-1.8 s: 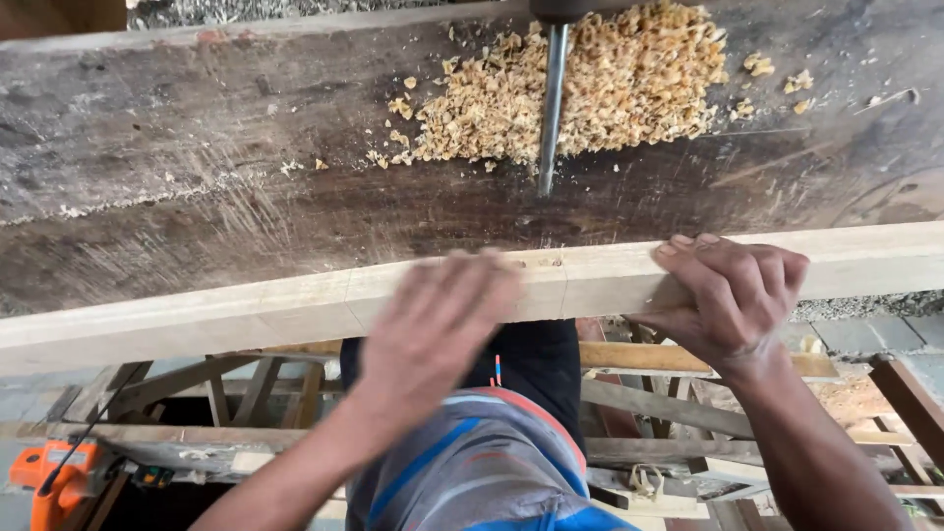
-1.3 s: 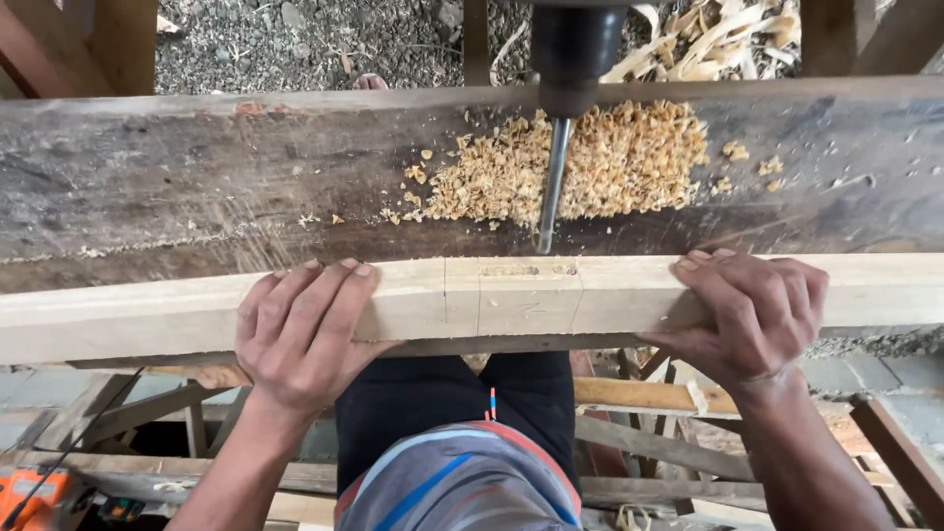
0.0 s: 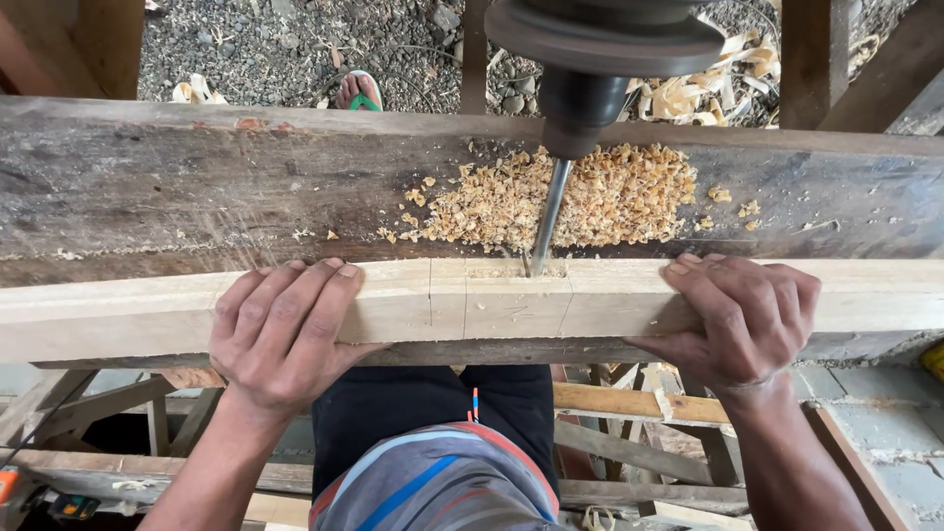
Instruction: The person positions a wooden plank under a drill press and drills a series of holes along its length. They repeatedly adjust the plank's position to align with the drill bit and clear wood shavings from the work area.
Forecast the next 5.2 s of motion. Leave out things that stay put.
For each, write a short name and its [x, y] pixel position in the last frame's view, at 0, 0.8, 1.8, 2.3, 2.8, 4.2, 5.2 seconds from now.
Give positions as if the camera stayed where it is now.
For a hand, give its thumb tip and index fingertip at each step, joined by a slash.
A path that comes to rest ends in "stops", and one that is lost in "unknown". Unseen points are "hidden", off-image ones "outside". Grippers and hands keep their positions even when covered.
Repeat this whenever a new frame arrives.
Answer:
long pale wooden plank: [468, 301] [468, 293] [469, 277] [467, 309] [466, 293] [457, 275] [456, 287]
left hand: [388, 349]/[353, 274] [384, 339]/[348, 265] [388, 313]/[347, 248] [390, 343]/[350, 272] [384, 321]/[350, 263] [387, 324]/[337, 254] [382, 328]/[340, 259]
right hand: [633, 338]/[673, 277] [643, 334]/[681, 266] [651, 322]/[690, 252] [619, 348]/[668, 290] [628, 342]/[672, 275] [645, 326]/[678, 252] [625, 335]/[664, 264]

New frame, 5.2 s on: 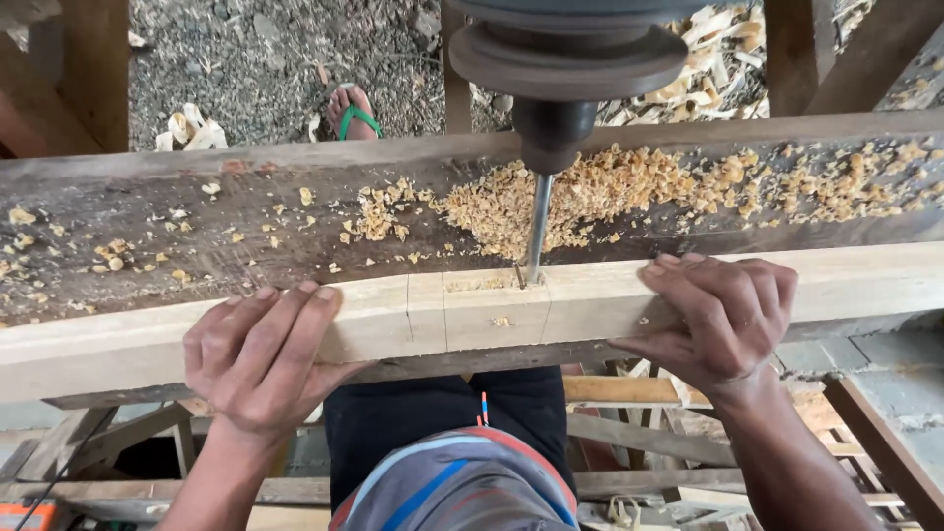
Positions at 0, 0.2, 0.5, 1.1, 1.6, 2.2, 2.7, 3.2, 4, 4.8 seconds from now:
long pale wooden plank: [445, 313] [448, 300] [451, 307] [458, 298] [461, 302] [464, 305] [462, 297] [465, 303] [474, 290] [464, 295]
left hand: [377, 360]/[331, 296] [382, 352]/[333, 288] [381, 354]/[338, 290] [370, 313]/[347, 284] [374, 331]/[349, 282] [393, 347]/[355, 284] [394, 343]/[355, 278] [395, 346]/[355, 284] [359, 302]/[362, 275] [345, 303]/[351, 279]
right hand: [618, 344]/[651, 270] [628, 332]/[663, 261] [621, 337]/[664, 268] [639, 329]/[677, 255] [640, 329]/[678, 257] [631, 333]/[671, 270] [642, 324]/[679, 258] [628, 332]/[673, 267] [660, 317]/[689, 245] [638, 323]/[682, 250]

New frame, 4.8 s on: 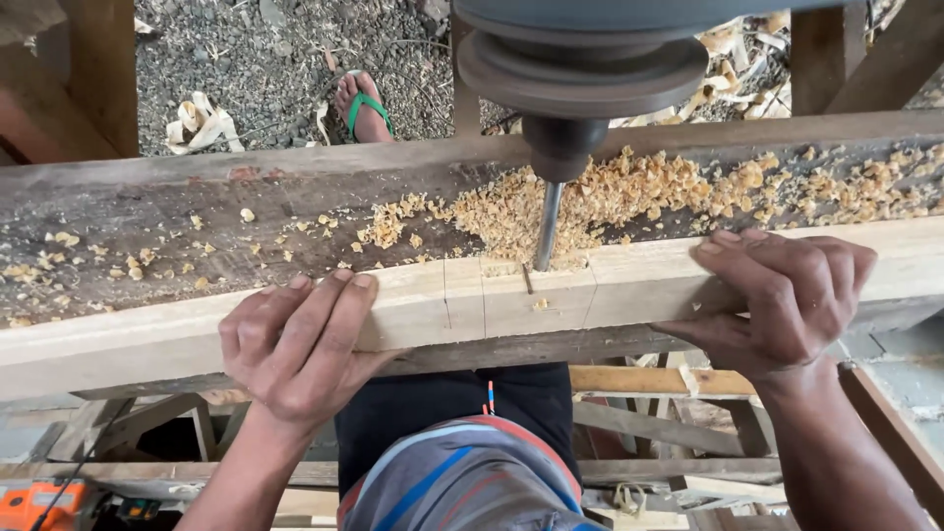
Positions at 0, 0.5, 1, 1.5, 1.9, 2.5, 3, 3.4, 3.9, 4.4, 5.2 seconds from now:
long pale wooden plank: [482, 298] [481, 296] [470, 300] [456, 305] [488, 306] [542, 307] [491, 305] [467, 307] [507, 311] [516, 304] [459, 316]
left hand: [363, 306]/[369, 282] [399, 329]/[367, 284] [395, 348]/[351, 284] [382, 354]/[337, 285] [423, 351]/[377, 283] [469, 352]/[426, 280] [410, 356]/[368, 285] [384, 359]/[341, 287] [441, 364]/[390, 287] [446, 357]/[402, 287] [391, 364]/[342, 293]
right hand: [658, 328]/[706, 255] [661, 332]/[705, 257] [652, 333]/[685, 253] [638, 317]/[668, 255] [721, 274]/[701, 261] [748, 283]/[744, 264] [663, 339]/[693, 260] [634, 337]/[668, 261] [682, 324]/[727, 256] [701, 289]/[730, 252] [625, 341]/[670, 257]

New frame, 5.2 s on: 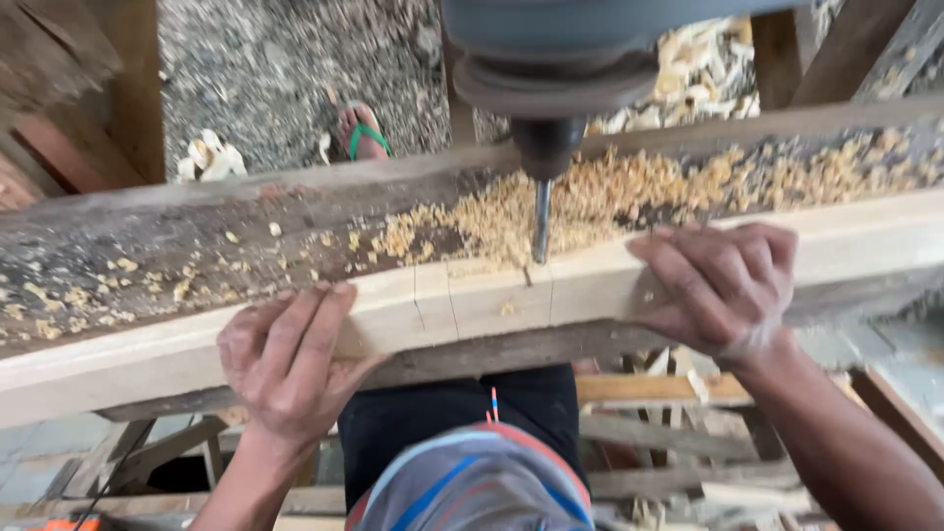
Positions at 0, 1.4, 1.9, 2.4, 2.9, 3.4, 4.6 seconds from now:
long pale wooden plank: [451, 301] [446, 294] [534, 292] [477, 300] [461, 313] [521, 308] [454, 369]
left hand: [391, 348]/[343, 286] [393, 350]/[346, 289] [476, 346]/[432, 277] [417, 352]/[369, 287] [406, 363]/[360, 296] [469, 355]/[422, 288] [382, 400]/[355, 386]
right hand: [606, 316]/[641, 236] [613, 310]/[646, 236] [709, 267]/[728, 226] [622, 322]/[665, 237] [617, 333]/[650, 248] [664, 315]/[709, 245] [595, 375]/[643, 342]

